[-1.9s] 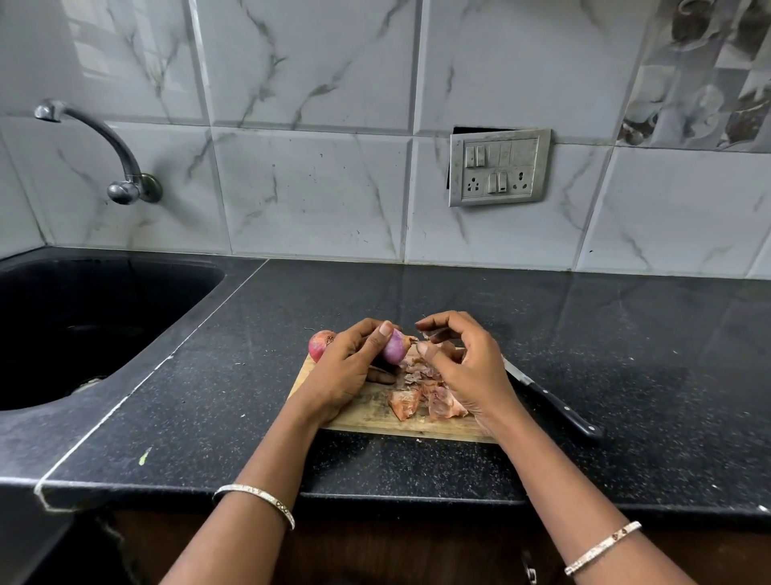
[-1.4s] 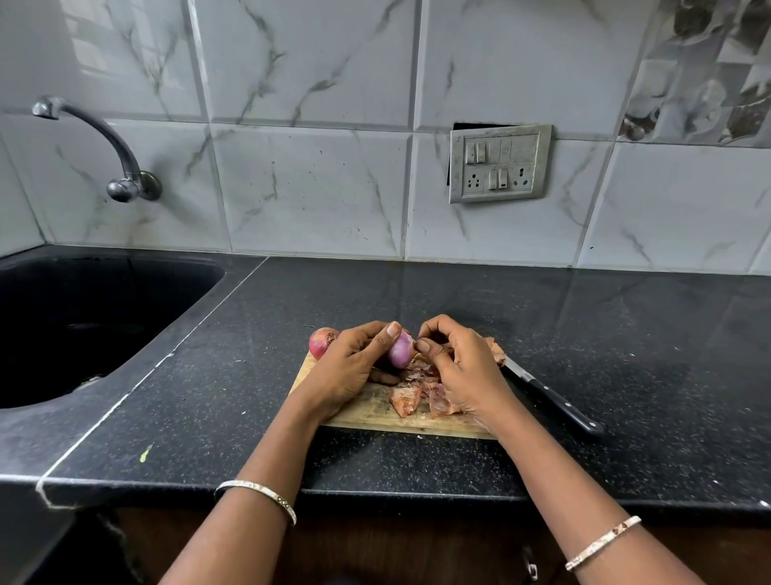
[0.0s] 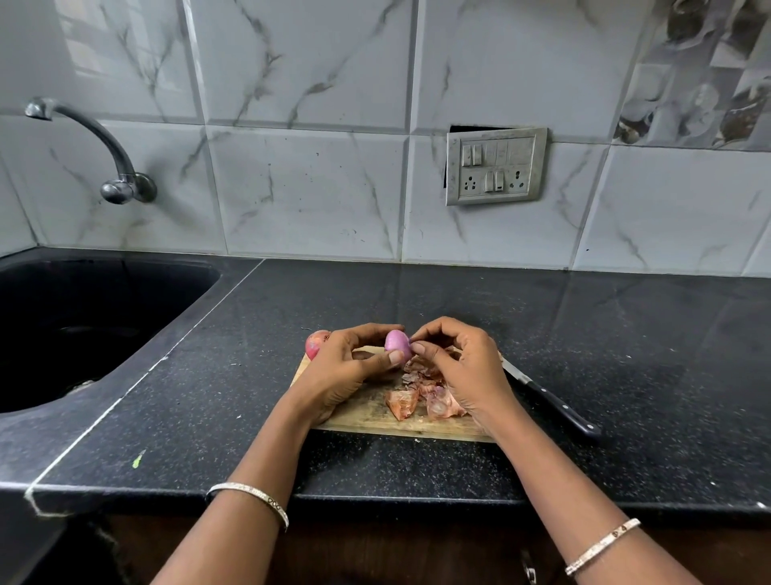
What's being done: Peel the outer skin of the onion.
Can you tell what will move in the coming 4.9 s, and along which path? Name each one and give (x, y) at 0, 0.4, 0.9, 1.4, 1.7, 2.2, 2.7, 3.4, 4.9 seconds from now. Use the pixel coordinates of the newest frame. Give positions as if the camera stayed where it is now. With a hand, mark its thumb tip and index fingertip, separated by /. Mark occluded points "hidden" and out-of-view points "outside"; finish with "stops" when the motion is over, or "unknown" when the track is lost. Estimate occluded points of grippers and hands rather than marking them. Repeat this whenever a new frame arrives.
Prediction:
pile of onion peels: (422, 392) (422, 392) (422, 392) (422, 392) (422, 392) (422, 392) (422, 392) (422, 392) (464, 341)
left hand: (404, 356)/(405, 331) (389, 333)/(402, 326) (400, 338)/(408, 327) (398, 346)/(408, 333) (387, 341)/(405, 331) (403, 358)/(405, 333) (391, 341)/(405, 329) (408, 361)/(403, 336) (398, 351)/(391, 323)
right hand: (413, 345)/(412, 339) (402, 352)/(407, 333) (420, 344)/(419, 344) (416, 348)/(415, 348) (424, 343)/(422, 342) (426, 346)/(420, 342) (427, 343)/(422, 340) (412, 350)/(412, 340) (416, 371)/(417, 343)

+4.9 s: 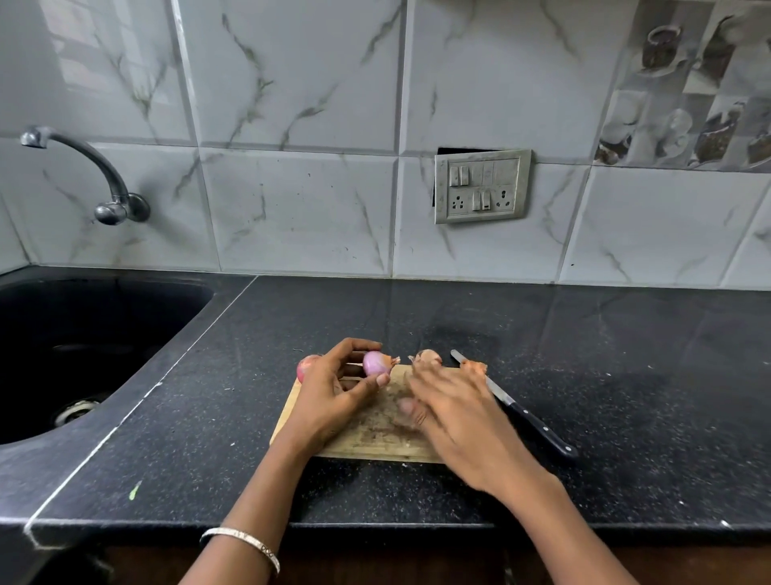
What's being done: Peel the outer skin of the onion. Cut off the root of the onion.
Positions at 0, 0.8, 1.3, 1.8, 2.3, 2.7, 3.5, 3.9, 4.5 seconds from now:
small light purple onion: (377, 364) (385, 380) (384, 384) (384, 383) (385, 381) (387, 382) (390, 384) (385, 384) (377, 388)
black-handled kitchen knife: (514, 405) (530, 382) (435, 414) (424, 414) (422, 415) (425, 422) (425, 421) (439, 396) (427, 419)
pile of onion peels: (448, 368) (451, 386) stops
left hand: (386, 377)/(380, 349) (397, 398)/(390, 362) (394, 398)/(388, 373) (394, 397)/(388, 372) (397, 396)/(391, 373) (400, 398)/(392, 371) (402, 403)/(396, 374) (382, 368)/(387, 360) (376, 363)/(390, 364)
right hand: (403, 400)/(405, 368) (535, 386)/(546, 388) (431, 405)/(425, 375) (421, 403)/(415, 384) (424, 416)/(421, 387) (425, 426)/(422, 395) (420, 421)/(418, 413) (435, 387)/(428, 366) (423, 410)/(417, 392)

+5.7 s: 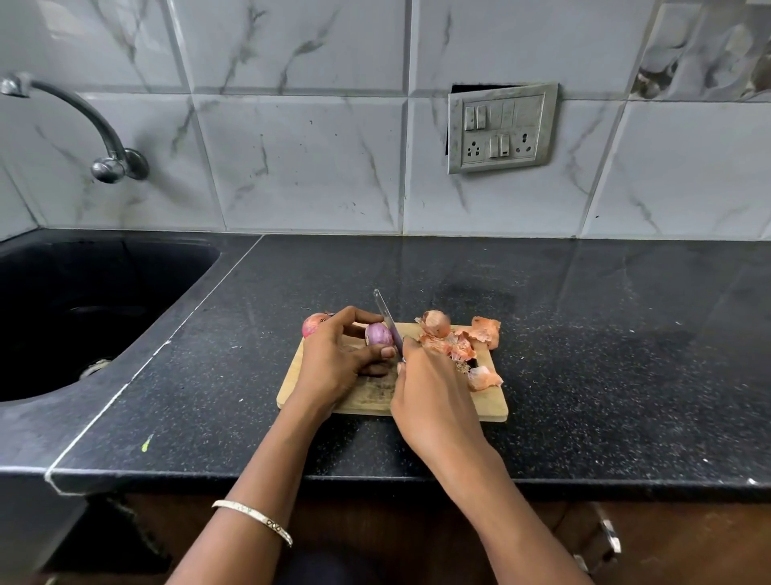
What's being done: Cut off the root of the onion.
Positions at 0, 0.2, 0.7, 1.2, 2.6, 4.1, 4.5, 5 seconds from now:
small light purple onion: (378, 337) (380, 337) (377, 334) (385, 341) (376, 330) (373, 348) (374, 342) (363, 328)
black-handled kitchen knife: (402, 359) (412, 374) (424, 365) (423, 328) (445, 324) (415, 330) (463, 322) (416, 338)
left hand: (389, 353)/(381, 327) (390, 351)/(382, 326) (390, 345)/(380, 321) (380, 323)/(391, 329) (369, 319)/(386, 304) (365, 329)/(398, 345) (361, 328)/(392, 327) (378, 334)/(362, 313)
right hand: (405, 362)/(401, 338) (411, 382)/(412, 341) (425, 360)/(423, 341) (390, 332)/(407, 338) (413, 326)/(415, 323) (383, 331)/(385, 327) (449, 325)/(432, 315) (388, 342)/(372, 336)

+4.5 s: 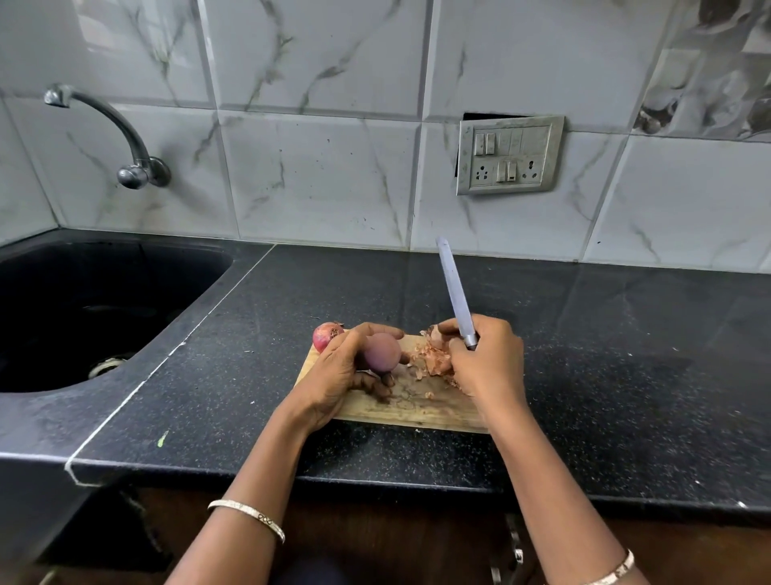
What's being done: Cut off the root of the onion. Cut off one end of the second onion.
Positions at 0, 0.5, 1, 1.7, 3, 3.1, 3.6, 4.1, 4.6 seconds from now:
small light purple onion: (382, 352) (374, 338) (357, 351) (324, 367) hidden hidden (324, 369) stops
small dark red onion: (328, 338) hidden hidden (328, 338) (355, 327) (377, 328) (405, 361) (400, 357) (398, 354)
black-handled kitchen knife: (469, 338) (423, 351) (474, 337) (483, 325) (494, 331) (492, 336) (475, 362) (453, 360) (454, 382)
left hand: (371, 338)/(401, 339) (388, 344)/(373, 324) (378, 361)/(348, 340) (346, 359)/(322, 340) (372, 337)/(353, 313) (392, 342)/(381, 313) (436, 379)/(420, 345) (425, 374)/(415, 338) (415, 370)/(409, 333)
right hand: (455, 340)/(439, 330) (396, 353)/(381, 347) (444, 329)/(440, 333) (468, 329)/(467, 329) (459, 329)/(465, 345) (455, 325)/(464, 347) (466, 353)/(452, 354) (446, 345)/(438, 352) (440, 375)/(432, 344)

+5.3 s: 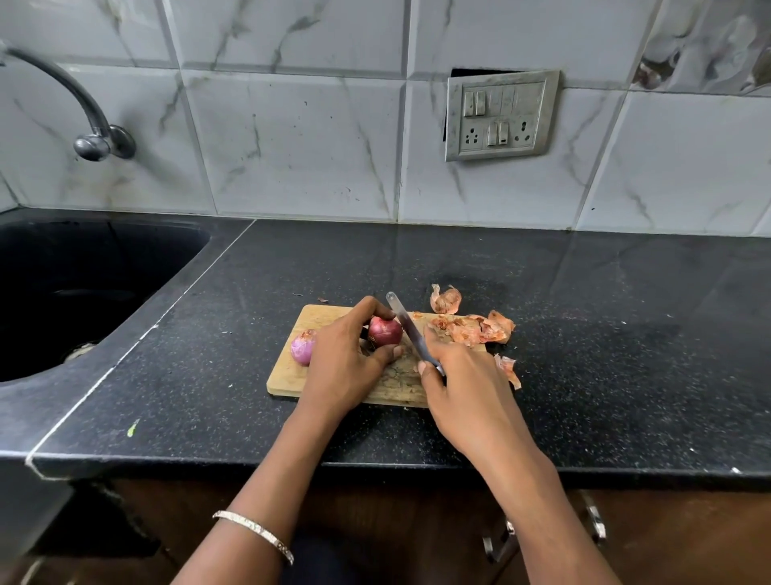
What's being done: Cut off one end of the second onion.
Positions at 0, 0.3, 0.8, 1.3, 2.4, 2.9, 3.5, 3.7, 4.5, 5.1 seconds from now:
black-handled kitchen knife: (434, 364) (431, 366) (424, 367) (423, 366) (432, 357) (499, 319) (565, 320) (555, 339) (535, 352) (535, 352)
left hand: (402, 349)/(389, 323) (401, 351)/(389, 326) (399, 353)/(388, 328) (397, 350)/(387, 326) (397, 351)/(385, 324) (397, 349)/(384, 302) (399, 347)/(388, 311) stops
right hand: (422, 352)/(421, 312) (420, 353)/(417, 320) (421, 359)/(412, 323) (422, 359)/(414, 327) (429, 348)/(423, 329) (480, 311)/(482, 329) (547, 315)/(547, 323) (552, 339)/(556, 334) (386, 325)/(391, 317) (422, 308)/(413, 319)

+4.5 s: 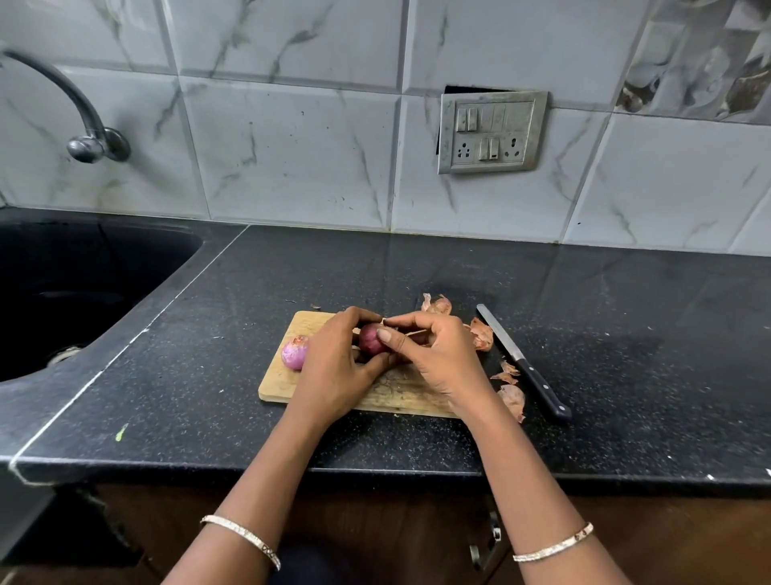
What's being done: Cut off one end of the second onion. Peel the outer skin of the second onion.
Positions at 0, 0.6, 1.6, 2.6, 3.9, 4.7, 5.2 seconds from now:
small dark red onion: (375, 339) (376, 341) (392, 322) (391, 329) (385, 345) stops
black-handled kitchen knife: (522, 359) (522, 359) (522, 359) (522, 359) (504, 324) (431, 378) (423, 370)
left hand: (398, 352)/(379, 320) (398, 355)/(378, 318) (388, 321)/(395, 309) (393, 327)/(394, 309) (403, 358)/(393, 321) (397, 353)/(388, 331) (398, 353)/(389, 328)
right hand: (378, 333)/(383, 324) (413, 316)/(404, 327) (409, 323)/(408, 311) (427, 332)/(410, 320) (508, 324)/(513, 323) (430, 372)/(424, 331) (425, 374)/(418, 327)

